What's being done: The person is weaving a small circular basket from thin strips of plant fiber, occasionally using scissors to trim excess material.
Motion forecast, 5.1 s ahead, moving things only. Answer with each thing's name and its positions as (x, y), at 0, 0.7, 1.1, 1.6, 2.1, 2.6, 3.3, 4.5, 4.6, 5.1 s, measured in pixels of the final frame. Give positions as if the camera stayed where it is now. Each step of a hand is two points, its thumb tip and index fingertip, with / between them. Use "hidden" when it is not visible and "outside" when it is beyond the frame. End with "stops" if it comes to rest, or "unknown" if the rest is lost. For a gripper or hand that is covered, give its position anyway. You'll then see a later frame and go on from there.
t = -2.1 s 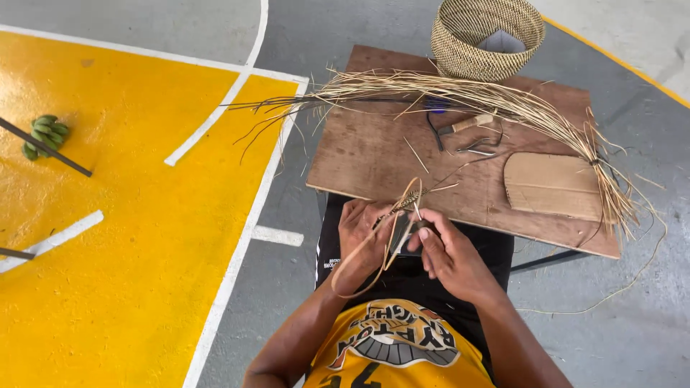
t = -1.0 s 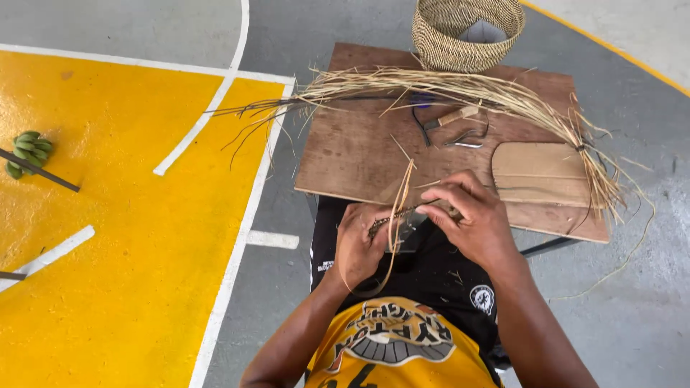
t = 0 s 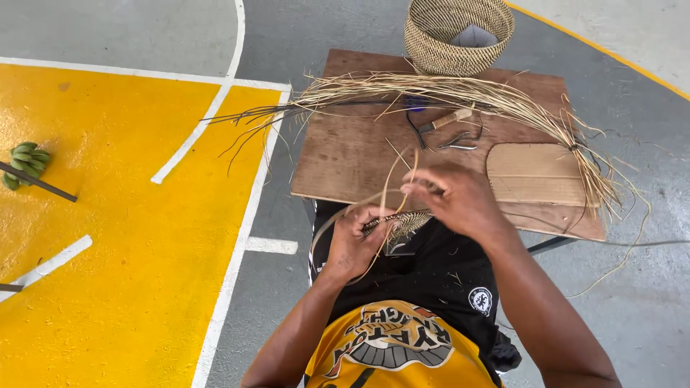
small woven basket base: (401, 223) (403, 225) (397, 227) (394, 225) (395, 227) (398, 230) (410, 234) (415, 239) (413, 239) (406, 235)
pale fiber weaving strip: (403, 196) (415, 174) (416, 168) (414, 171) (418, 175) (416, 186) (410, 171) (431, 182) (433, 181) (468, 238)
long dark fiber strip: (561, 231) (561, 199) (558, 185) (545, 185) (547, 180) (561, 197) (532, 211) (579, 186) (619, 226) (605, 222)
blue-handled awl: (434, 191) (465, 240) (451, 229) (440, 236) (433, 235) (432, 220) (432, 200) (472, 141) (478, 138) (473, 156)
left hand: (395, 225)/(393, 216) (397, 222)/(394, 210) (398, 221)/(396, 210) (399, 223)/(397, 210) (400, 226)/(399, 215) (398, 231)/(398, 219) (398, 231)/(398, 223) (403, 238)/(399, 230) (403, 239)/(399, 230) (396, 239)/(399, 225)
right hand: (407, 192)/(408, 181) (459, 209)/(466, 196) (420, 219)/(423, 210) (412, 220)/(417, 210) (411, 222)/(412, 214) (424, 221)/(425, 215) (408, 205)/(409, 198) (453, 125)/(472, 143) (455, 122)/(474, 144) (426, 204)/(420, 196)

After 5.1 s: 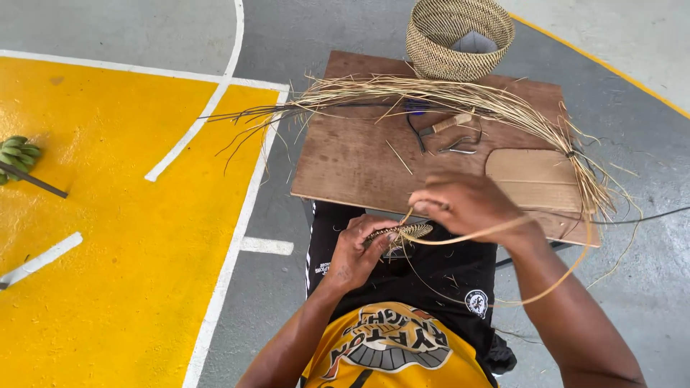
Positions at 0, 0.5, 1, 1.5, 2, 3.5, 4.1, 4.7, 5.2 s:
small woven basket base: (401, 234) (403, 235) (411, 241) (405, 231) (398, 231) (395, 193) (416, 211) (422, 217) (422, 219)
pale fiber weaving strip: (464, 237) (324, 320) (454, 167) (410, 171) (409, 179) (398, 169) (428, 152) (427, 145) (448, 145)
long dark fiber strip: (598, 222) (485, 222) (487, 223) (545, 179) (543, 172) (569, 164) hidden hidden (460, 186)
blue-handled awl: (470, 155) (465, 170) (568, 69) (453, 242) (453, 234) (469, 179) (457, 176) (446, 173) (450, 170)
left hand: (391, 238)/(395, 224) (391, 236)/(399, 223) (396, 244)/(405, 230) (396, 226)/(399, 214) (393, 225)/(397, 210) (385, 198)/(389, 184) (399, 200)/(404, 190) (402, 207)/(409, 199) (403, 207)/(406, 197)
right hand: (422, 203)/(416, 195) (439, 176)/(439, 168) (555, 65)/(540, 63) (434, 219)/(435, 205) (421, 221)/(424, 214) (438, 172)/(438, 162) (444, 119)/(451, 130) (420, 181)/(414, 178) (448, 147)/(444, 145)

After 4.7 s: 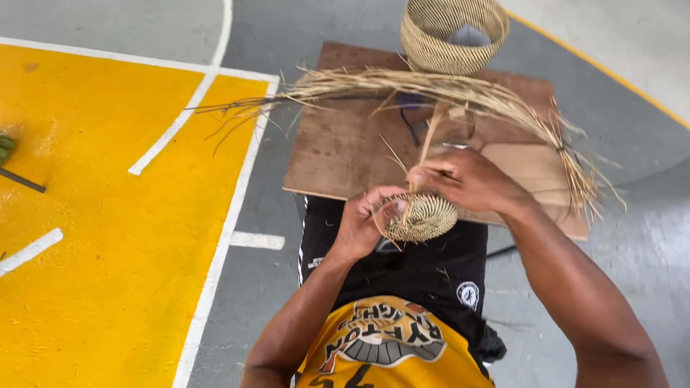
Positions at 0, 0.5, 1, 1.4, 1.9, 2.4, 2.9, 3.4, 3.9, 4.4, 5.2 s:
small woven basket base: (420, 217) (420, 218) (424, 224) (419, 226) (418, 225) (405, 215) (402, 219) (398, 218) (398, 213) (410, 218) (399, 219)
pale fiber weaving strip: (427, 145) (447, 146) (438, 137) (436, 142) (473, 149) (476, 198) (441, 245) (420, 255) (409, 230) (488, 122) (411, 154)
long dark fiber strip: hidden (458, 187) (507, 201) (558, 216) (556, 211) (590, 219) (601, 229) (596, 227) (556, 221) (520, 214) (524, 190)
blue-handled awl: (445, 174) (449, 170) (454, 167) (451, 166) (454, 161) (447, 177) (441, 193) (435, 207) (440, 193) (598, 96) (450, 208)
left hand: (401, 206)/(407, 198) (402, 206)/(404, 196) (404, 213)/(406, 203) (403, 214)/(410, 199) (398, 209)/(400, 185) (396, 220)/(406, 203) (396, 224)/(402, 212) (395, 225)/(402, 213) (398, 215)/(401, 204) (400, 211)/(397, 207) (391, 199)/(391, 195)
right hand: (419, 181)/(413, 178) (448, 148)/(444, 146) (424, 156)/(425, 162) (423, 158)/(446, 176) (425, 151)/(440, 168) (427, 200)/(419, 190) (449, 164)/(444, 163) (420, 219)/(421, 213) (416, 188)/(422, 190) (615, 32)/(598, 45) (417, 196)/(420, 186)

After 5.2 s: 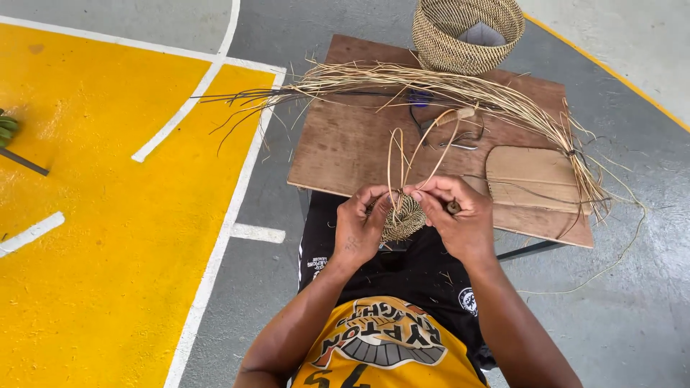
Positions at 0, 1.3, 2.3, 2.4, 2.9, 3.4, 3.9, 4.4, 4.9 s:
small woven basket base: (401, 217) (404, 216) (397, 210) (395, 206) (400, 204) (403, 202) (405, 200) (406, 194) (407, 201)
pale fiber weaving strip: (415, 151) (418, 167) (405, 153) (404, 156) (395, 141) (397, 147) (425, 143) (431, 132) (379, 131)
long dark fiber strip: (528, 191) (545, 213) (534, 185) (527, 182) (530, 182) (535, 182) (533, 184) (537, 187) (539, 195)
blue-handled awl: (453, 207) (457, 208) (447, 223) (443, 225) (440, 235) (442, 233) (438, 236) (437, 237) (434, 241)
left hand: (393, 196)/(393, 192) (391, 206)/(392, 201) (377, 188)/(381, 193) (382, 188)/(384, 193) (394, 181)/(394, 186) (398, 185)/(397, 186) (389, 173)/(382, 191) (381, 168)/(387, 170) (394, 181)/(404, 170)
right hand: (420, 194)/(423, 184) (425, 204)/(426, 191) (425, 202)/(425, 189) (425, 205)/(425, 191) (428, 200)/(430, 186) (433, 200)/(433, 186) (435, 197)/(433, 187) (439, 196)/(438, 187) (429, 203)/(430, 191)

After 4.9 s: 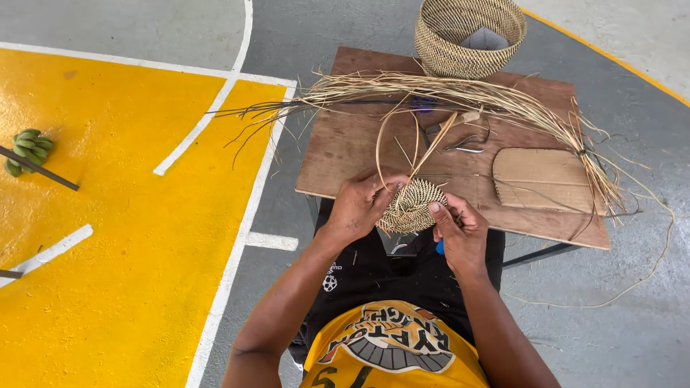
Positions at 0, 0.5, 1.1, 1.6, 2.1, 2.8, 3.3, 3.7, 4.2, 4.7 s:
small woven basket base: (411, 206) (406, 210) (400, 211) (386, 198) (375, 194) (382, 191) (385, 193) (388, 193) (398, 206) (380, 203)
pale fiber weaving strip: (381, 138) (382, 132) (388, 165) (369, 263) (417, 272) (415, 269) (412, 272) (404, 268) (393, 246) (415, 290)
long dark fiber strip: (544, 196) (545, 201) (507, 206) (502, 152) (457, 147) (482, 100) (467, 143) (564, 114) (593, 118) (562, 124)
blue-handled awl: (441, 246) (438, 251) (447, 225) (455, 216) (449, 213) (460, 210) (460, 209) (466, 211) (473, 216) (500, 209)
left hand: (396, 187)/(405, 176) (404, 200)/(396, 177) (388, 206)/(389, 190) (381, 219)/(378, 212) (387, 216)/(387, 207) (390, 209)/(391, 200) (390, 211)/(392, 199) (387, 214)/(388, 201) (387, 218)/(389, 205) (387, 223)/(391, 214)
right hand: (434, 207)/(435, 196) (431, 211)/(430, 199) (423, 215)/(424, 201) (458, 163)/(444, 167) (425, 168)/(428, 164) (446, 167)/(435, 164) (449, 168)/(441, 163) (459, 169)/(451, 160) (482, 169)/(475, 159) (498, 163)/(495, 159)

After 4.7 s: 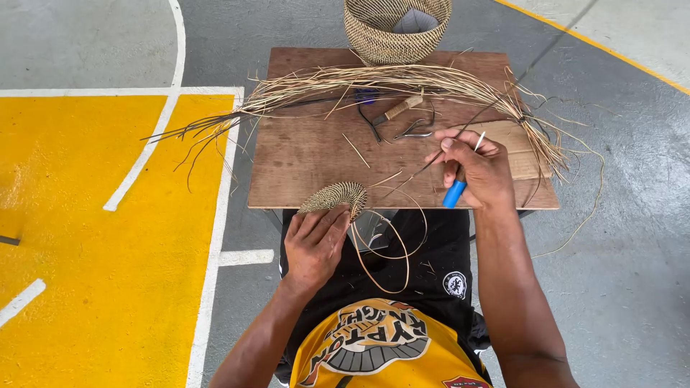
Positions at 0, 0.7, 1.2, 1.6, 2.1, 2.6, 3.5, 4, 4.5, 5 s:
small woven basket base: (335, 203) (353, 185) (363, 180) (362, 187) (370, 194) (374, 205) (383, 213) (378, 212) (380, 216) (384, 222)
pale fiber weaving strip: (383, 286) (386, 264) (373, 215) (363, 173) (392, 162) (373, 155) (388, 158) (402, 148) (402, 151) (398, 152)
long dark fiber strip: (501, 95) (513, 110) (496, 138) (488, 163) (479, 131) (515, 129) (511, 158) (526, 169) (513, 167) (424, 192)
blue-handled awl: (456, 189) (457, 196) (417, 195) (421, 183) (401, 165) (404, 164) (421, 139) (431, 124) (426, 132) (423, 138)
left hand: (346, 222)/(347, 213) (354, 201)/(353, 187) (363, 190)/(361, 177) (361, 189)/(360, 176) (365, 196)/(369, 188) (361, 198)/(360, 187) (373, 205)/(367, 193) (368, 203)/(363, 192) (365, 204)/(363, 194) (372, 211)/(366, 200)
right hand: (447, 143)/(443, 139) (461, 137)/(451, 129) (377, 180)/(384, 169) (393, 176)/(396, 165) (362, 162)/(387, 166) (374, 173)/(373, 168) (404, 109)/(419, 138) (391, 119)/(423, 72) (411, 113)/(404, 113) (399, 138)/(411, 152)

